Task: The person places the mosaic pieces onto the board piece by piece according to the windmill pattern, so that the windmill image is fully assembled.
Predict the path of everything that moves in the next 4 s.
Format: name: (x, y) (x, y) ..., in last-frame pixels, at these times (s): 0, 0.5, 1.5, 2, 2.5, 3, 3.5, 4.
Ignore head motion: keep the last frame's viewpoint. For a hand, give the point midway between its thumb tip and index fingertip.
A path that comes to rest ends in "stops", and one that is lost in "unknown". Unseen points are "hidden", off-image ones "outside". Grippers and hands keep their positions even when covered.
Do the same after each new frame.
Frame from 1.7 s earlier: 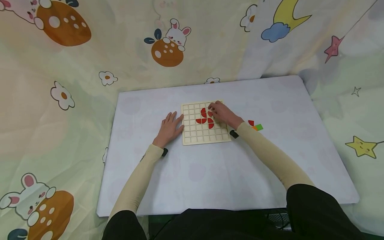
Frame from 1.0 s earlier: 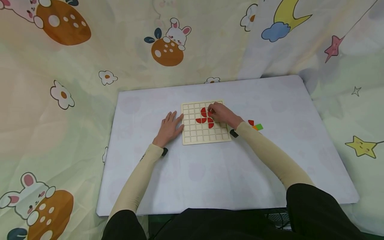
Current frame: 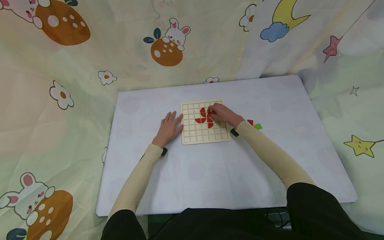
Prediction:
red quarter-circle mosaic piece: (251, 122) (251, 122) (251, 122) (251, 122) (251, 122) (249, 120) (247, 119) (248, 115)
right hand: (210, 115) (210, 115) (211, 115) (227, 109) (252, 120) (252, 119) (249, 120) (248, 118)

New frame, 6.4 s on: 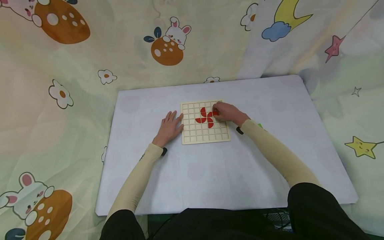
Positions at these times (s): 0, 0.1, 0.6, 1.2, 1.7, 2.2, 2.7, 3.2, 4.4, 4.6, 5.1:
green square mosaic piece: (248, 128) (248, 128) (248, 128) (248, 128) (248, 128) (248, 128) (235, 125) (208, 126) stops
right hand: (216, 114) (215, 114) (215, 115) (224, 108) (249, 115) (251, 129) (238, 127) (210, 127) (205, 126) (205, 126) (212, 128)

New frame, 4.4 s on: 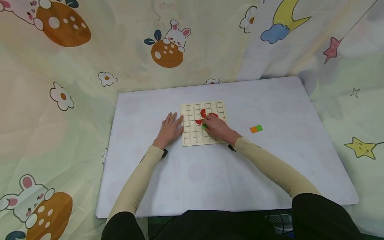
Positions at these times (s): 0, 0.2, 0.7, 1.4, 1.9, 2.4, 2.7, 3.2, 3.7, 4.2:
green square mosaic piece: (259, 128) (259, 128) (259, 128) (259, 128) (260, 128) (249, 125) (216, 134) (205, 133) stops
right hand: (205, 127) (205, 128) (212, 130) (264, 127) (263, 130) (249, 128) (217, 135) (206, 135) (207, 135) (222, 132)

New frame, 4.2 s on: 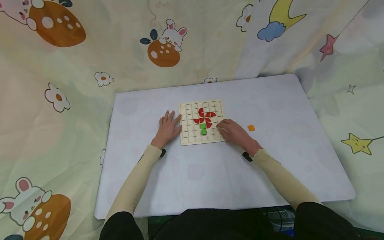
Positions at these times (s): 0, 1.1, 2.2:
orange square mosaic piece: (251, 128) (210, 138) (204, 138)
right hand: (220, 130) (213, 139) (207, 140)

